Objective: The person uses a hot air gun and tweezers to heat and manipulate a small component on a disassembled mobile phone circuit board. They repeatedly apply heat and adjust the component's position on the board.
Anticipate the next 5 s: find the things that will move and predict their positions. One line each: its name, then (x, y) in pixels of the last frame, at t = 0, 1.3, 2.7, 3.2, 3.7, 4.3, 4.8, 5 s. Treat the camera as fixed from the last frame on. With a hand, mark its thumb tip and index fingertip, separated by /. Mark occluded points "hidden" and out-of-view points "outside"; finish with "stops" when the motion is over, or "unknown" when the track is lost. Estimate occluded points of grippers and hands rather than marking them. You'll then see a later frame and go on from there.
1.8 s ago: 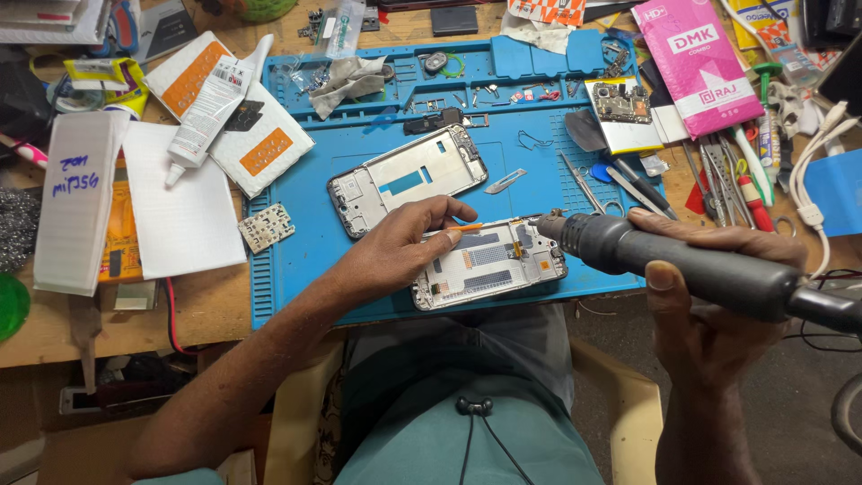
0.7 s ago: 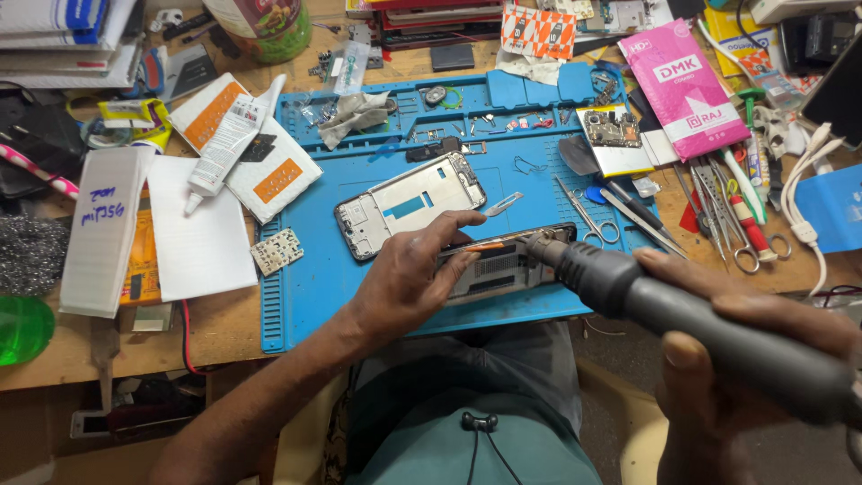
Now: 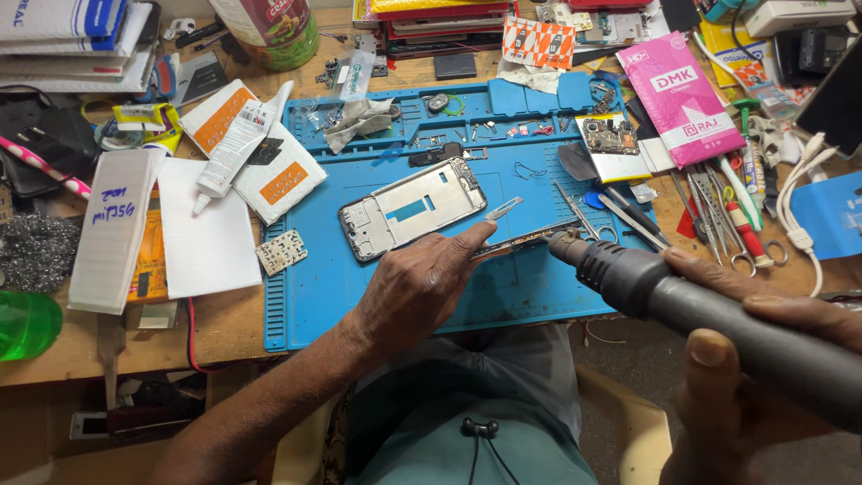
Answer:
phone display frame with orange flex cable: (509, 247) (407, 252) outside (584, 34) (576, 73) (454, 276) (465, 280) (466, 283)
small steel scalpel blade: (504, 209) (504, 209) (504, 209) (504, 209) (504, 209) (493, 207) (517, 174) (548, 212)
left hand: (476, 265)/(488, 222) (366, 246)/(357, 210) outside unknown

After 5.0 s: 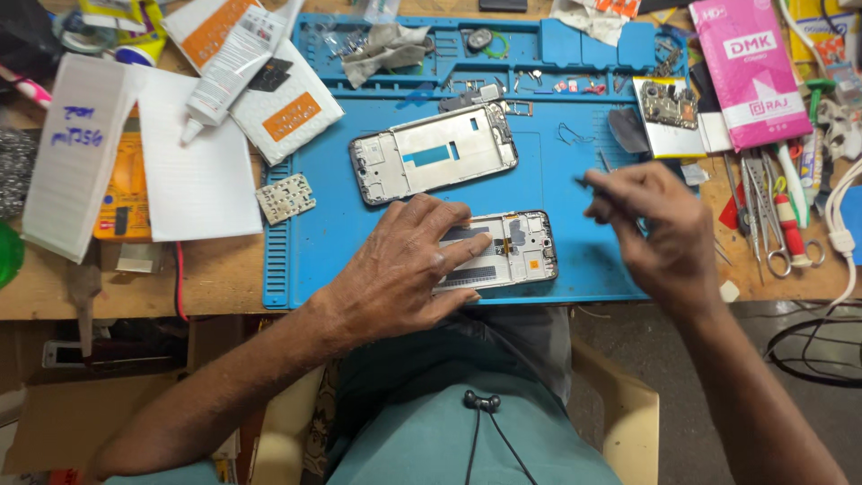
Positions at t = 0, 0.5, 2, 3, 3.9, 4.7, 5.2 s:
small steel scalpel blade: (587, 185) (548, 241) (581, 218) (530, 229) stops
right hand: (602, 206)/(586, 177) (557, 258)/(556, 232) (589, 231)/(589, 208) (550, 254)/(544, 237) (539, 257)/(539, 239) stops

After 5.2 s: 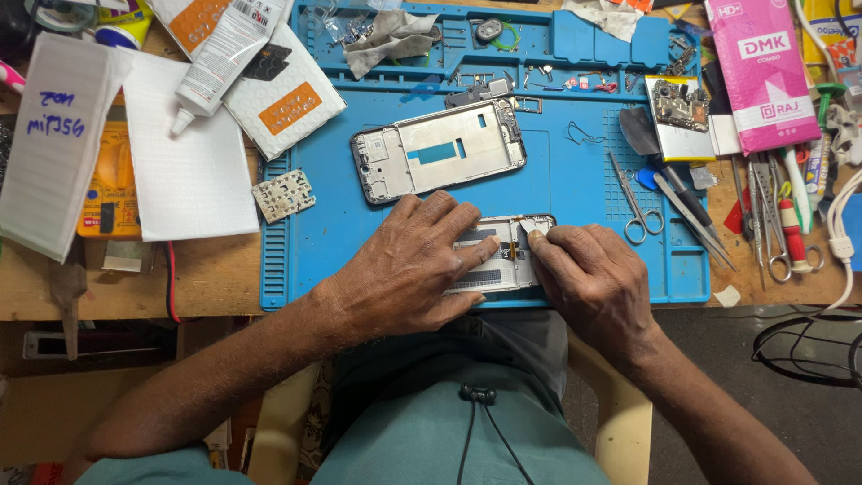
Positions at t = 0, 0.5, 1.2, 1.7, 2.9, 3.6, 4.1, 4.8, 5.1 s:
small steel scalpel blade: (529, 229) (530, 227) (570, 204) (540, 221) (534, 221) (534, 215) (533, 221) (533, 221) (553, 209)
left hand: (476, 304)/(490, 245) (476, 304)/(491, 246) (478, 300)/(494, 242) (470, 301)/(489, 245) (469, 302)/(487, 247) (468, 301)/(488, 247) (468, 304)/(488, 247) (483, 313)/(492, 235) (496, 231)/(495, 213)
right hand: (535, 253)/(536, 240) (529, 251)/(534, 240) (576, 215)/(573, 203) (558, 235)/(550, 217) (555, 234)/(541, 220) (552, 214)/(541, 199) (550, 224)/(545, 207) (548, 225)/(549, 211) (567, 212)/(564, 206)

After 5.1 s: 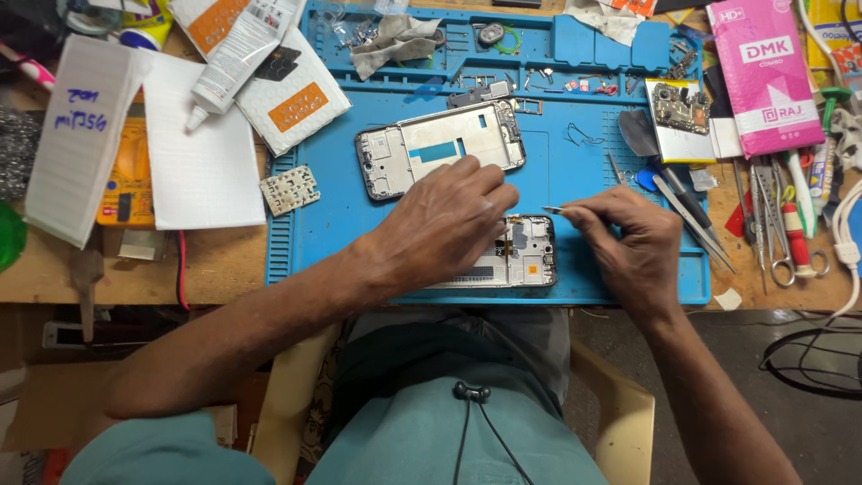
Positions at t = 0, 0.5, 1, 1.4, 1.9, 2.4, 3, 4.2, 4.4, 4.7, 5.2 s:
phone display frame with orange flex cable: (482, 256) (469, 250) (460, 247) (470, 247) (476, 250) stops
small steel scalpel blade: (555, 210) (566, 203) (560, 201) (537, 211) hidden hidden hidden hidden hidden hidden hidden
left hand: (497, 230)/(496, 212) (487, 223)/(483, 222) (475, 218)/(469, 222) (477, 276)/(471, 204) (476, 293)/(476, 219) stops
right hand: (568, 213)/(566, 208) (576, 204)/(577, 199) (571, 202)/(572, 197) (537, 223)/(539, 204) (539, 238)/(525, 217) (534, 230)/(529, 215) (534, 234)/(526, 218) (535, 237)/(542, 229) (537, 235)/(542, 226) (537, 225)/(533, 212) (531, 222)/(531, 207)

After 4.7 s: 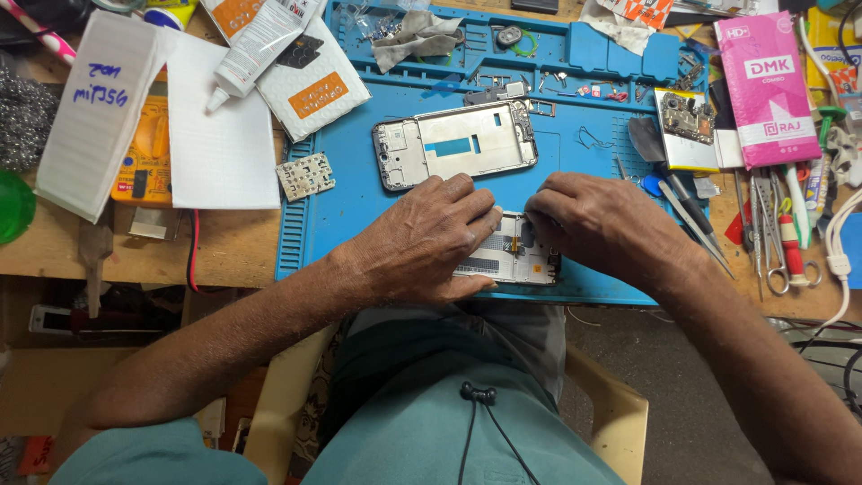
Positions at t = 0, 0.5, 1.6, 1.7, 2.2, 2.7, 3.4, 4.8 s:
phone display frame with orange flex cable: (486, 248) (484, 248) (484, 248) (484, 248) (485, 248) (485, 247) (487, 244) (540, 204)
left hand: (485, 288)/(487, 223) (483, 287)/(488, 221) (483, 290)/(489, 218) (484, 290)/(489, 219) (483, 290)/(488, 219) (482, 288)/(488, 219) (473, 293)/(474, 203) (529, 212)/(532, 90)
right hand: (542, 226)/(539, 213) (536, 222)/(536, 208) (532, 226)/(533, 212) (532, 224)/(535, 210) (529, 219)/(534, 208) (526, 216)/(535, 207) (596, 228)/(586, 213) (544, 240)/(596, 165)

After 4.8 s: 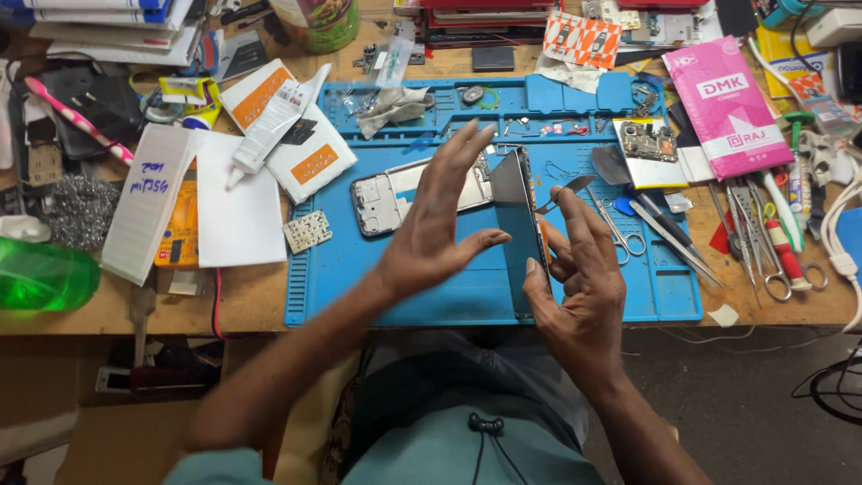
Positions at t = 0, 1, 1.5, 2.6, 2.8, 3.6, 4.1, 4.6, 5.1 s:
phone display frame with orange flex cable: (520, 234) (553, 254) (554, 250) (539, 247) (540, 247) (543, 249) (542, 245) stops
small steel scalpel blade: (572, 189) (623, 213) (571, 244) (556, 245) (556, 245) (558, 240) (563, 246) (560, 248) (555, 258)
left hand: (510, 242)/(491, 137) (516, 255)/(521, 234) (519, 252)/(522, 235) stops
right hand: (530, 267)/(563, 193) (651, 216)/(655, 210) (587, 253)/(600, 242) (570, 256)/(582, 250) (570, 252)/(583, 247) (576, 232)/(582, 227) (579, 250)/(590, 247) (578, 256)/(585, 250) (569, 269)/(580, 274)

